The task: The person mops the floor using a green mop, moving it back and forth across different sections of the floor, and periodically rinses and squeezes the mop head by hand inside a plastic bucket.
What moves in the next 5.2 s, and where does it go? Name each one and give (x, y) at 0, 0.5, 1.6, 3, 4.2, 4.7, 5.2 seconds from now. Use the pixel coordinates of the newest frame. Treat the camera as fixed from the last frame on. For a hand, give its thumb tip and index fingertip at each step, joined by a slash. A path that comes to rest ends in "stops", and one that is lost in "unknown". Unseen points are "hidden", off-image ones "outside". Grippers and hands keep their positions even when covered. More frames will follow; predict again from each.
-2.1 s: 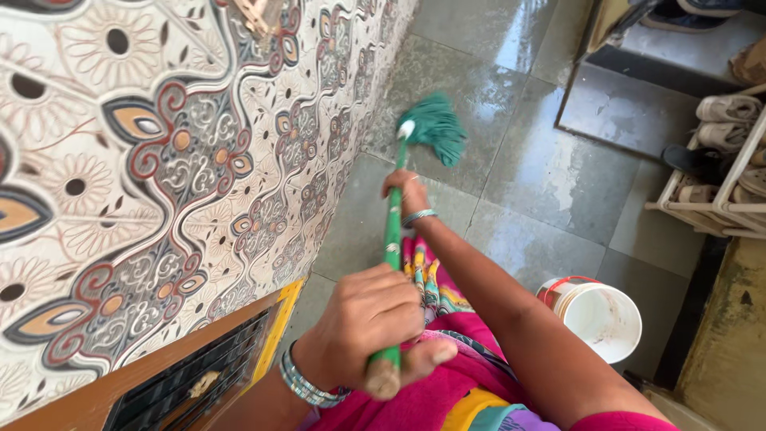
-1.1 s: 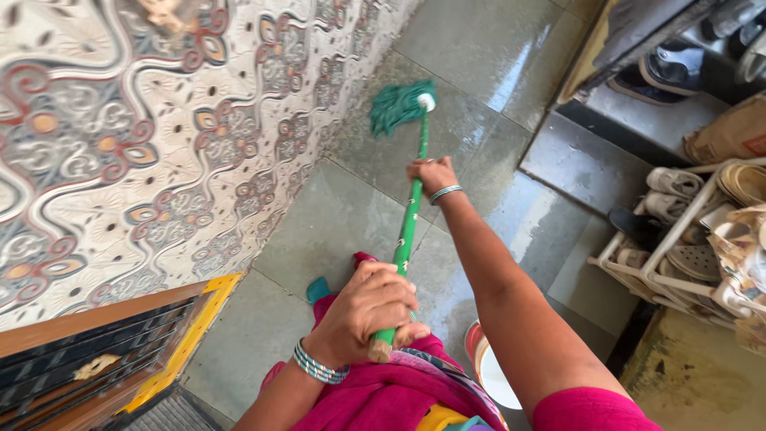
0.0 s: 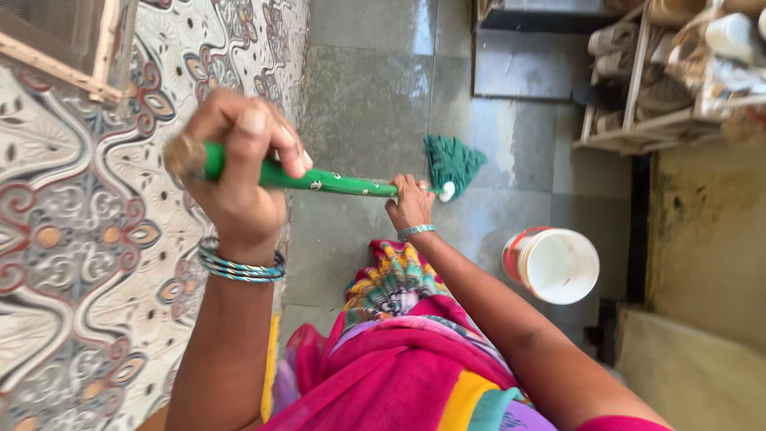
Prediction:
green string mop with long handle: (373, 188) (312, 234) (473, 82) (512, 67) (557, 70) (498, 110) (430, 173)
left hand: (258, 119)/(272, 149) (177, 352)/(188, 357) (615, 76)/(549, 86) (620, 44)/(571, 49) (581, 80)/(565, 87) (542, 115)/(518, 126) (440, 277)/(398, 256)
right hand: (391, 202)/(393, 187) (333, 218)/(330, 218) (446, 120)/(445, 116) (473, 102)/(472, 96) (526, 101)/(538, 79) (470, 135)/(468, 130) (405, 187)/(409, 184)

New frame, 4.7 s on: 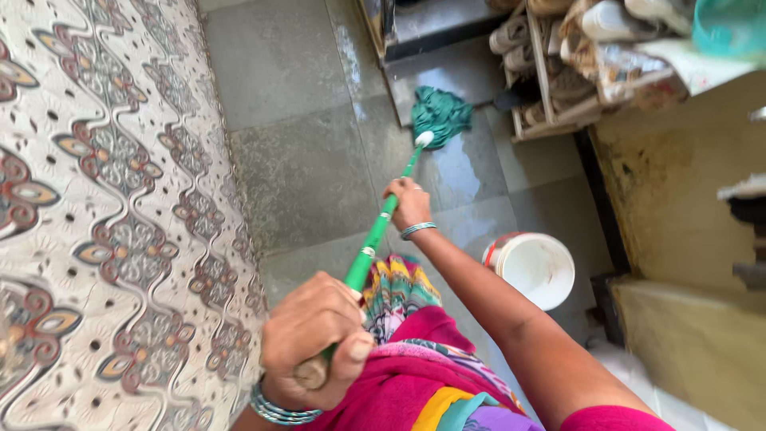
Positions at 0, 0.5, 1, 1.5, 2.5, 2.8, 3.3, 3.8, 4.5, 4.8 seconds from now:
green string mop with long handle: (388, 211) (334, 311) (465, 249) (522, 232) outside outside (605, 318) (612, 298) outside outside
left hand: (365, 333)/(349, 343) outside outside/(502, 428) (570, 365)/(545, 361) outside outside outside outside outside outside
right hand: (392, 201)/(387, 198) (343, 279)/(345, 277) (451, 223)/(447, 222) (501, 215)/(500, 207) outside (424, 414)/(421, 410) (547, 270)/(546, 265) (566, 265)/(570, 258) (414, 354)/(416, 352) outside

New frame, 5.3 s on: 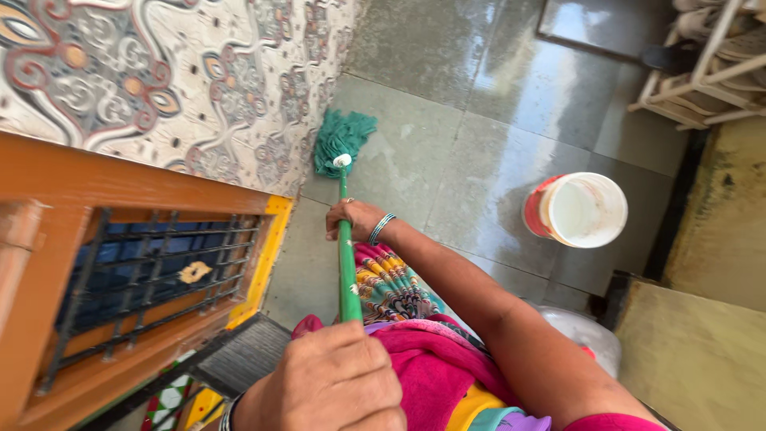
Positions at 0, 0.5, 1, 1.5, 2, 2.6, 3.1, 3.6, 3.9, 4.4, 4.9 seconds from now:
green string mop with long handle: (345, 237) (488, 285) (454, 345) (321, 343) (285, 388) (364, 238) (423, 204) (437, 320) (443, 422) outside outside
left hand: (396, 429)/(380, 413) outside outside outside outside (454, 405)/(421, 404) (471, 353)/(448, 344) outside outside outside outside
right hand: (329, 239)/(332, 232) (449, 243)/(455, 239) (438, 290)/(450, 293) (334, 281)/(344, 282) (294, 369)/(296, 361) (363, 213)/(354, 209) (413, 179)/(409, 167) (431, 263)/(435, 258) (432, 328)/(439, 328) (421, 351)/(425, 344) (405, 349)/(413, 341)

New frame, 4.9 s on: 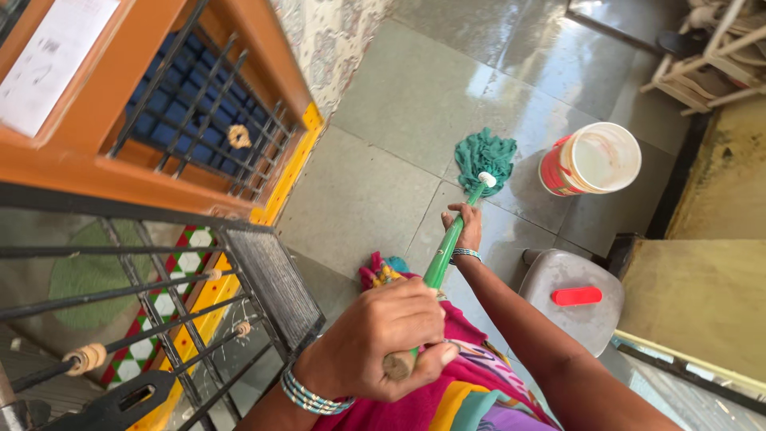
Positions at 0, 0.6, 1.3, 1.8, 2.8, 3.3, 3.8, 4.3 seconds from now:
green string mop with long handle: (452, 235) (304, 254) (238, 407) (411, 404) outside outside outside outside
left hand: (446, 347)/(423, 343) outside outside outside outside outside outside outside
right hand: (444, 215)/(452, 207) (331, 226)/(329, 218) (257, 379)/(252, 373) (405, 336)/(404, 333) (315, 403)/(307, 398) outside outside outside

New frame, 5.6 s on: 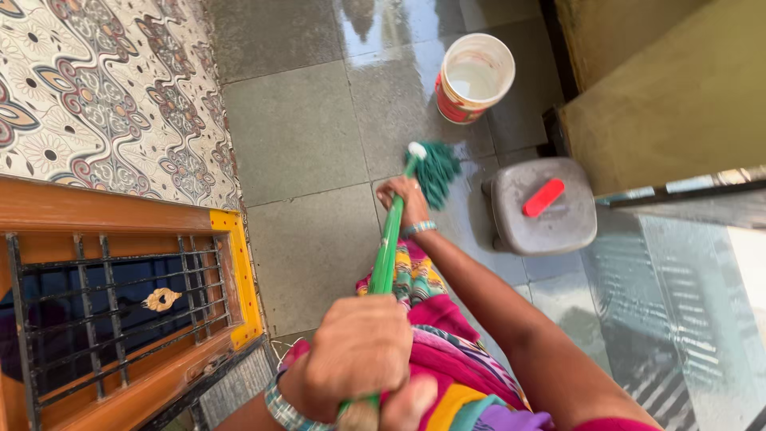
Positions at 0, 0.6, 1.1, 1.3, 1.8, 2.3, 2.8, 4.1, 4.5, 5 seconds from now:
green string mop with long handle: (395, 213) outside outside outside outside outside outside outside outside outside
left hand: (428, 374)/(380, 379) (400, 65)/(398, 64) outside outside outside outside outside outside outside outside
right hand: (378, 197)/(381, 193) (397, 86)/(403, 68) (408, 52)/(413, 37) outside outside outside outside outside outside outside

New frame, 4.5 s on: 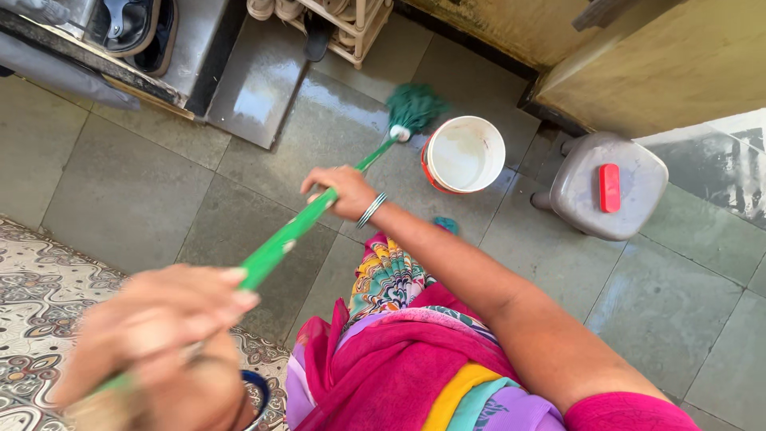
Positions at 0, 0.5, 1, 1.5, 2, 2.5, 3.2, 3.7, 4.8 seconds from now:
green string mop with long handle: (322, 204) (354, 248) (540, 261) (685, 253) (655, 208) (673, 201) (625, 192) (622, 223) (547, 207)
left hand: (155, 346)/(181, 321) (103, 306)/(149, 327) (574, 330)/(539, 331) outside outside outside (716, 284)/(722, 279) (751, 298)/(722, 270) (505, 244)/(499, 205)
right hand: (309, 201)/(308, 191) (346, 253)/(345, 244) (486, 251)/(484, 241) (584, 206)/(586, 202) (572, 183)/(577, 172) (553, 163)/(558, 156) (567, 167)/(567, 156) (563, 198)/(571, 190) (507, 223)/(512, 224)

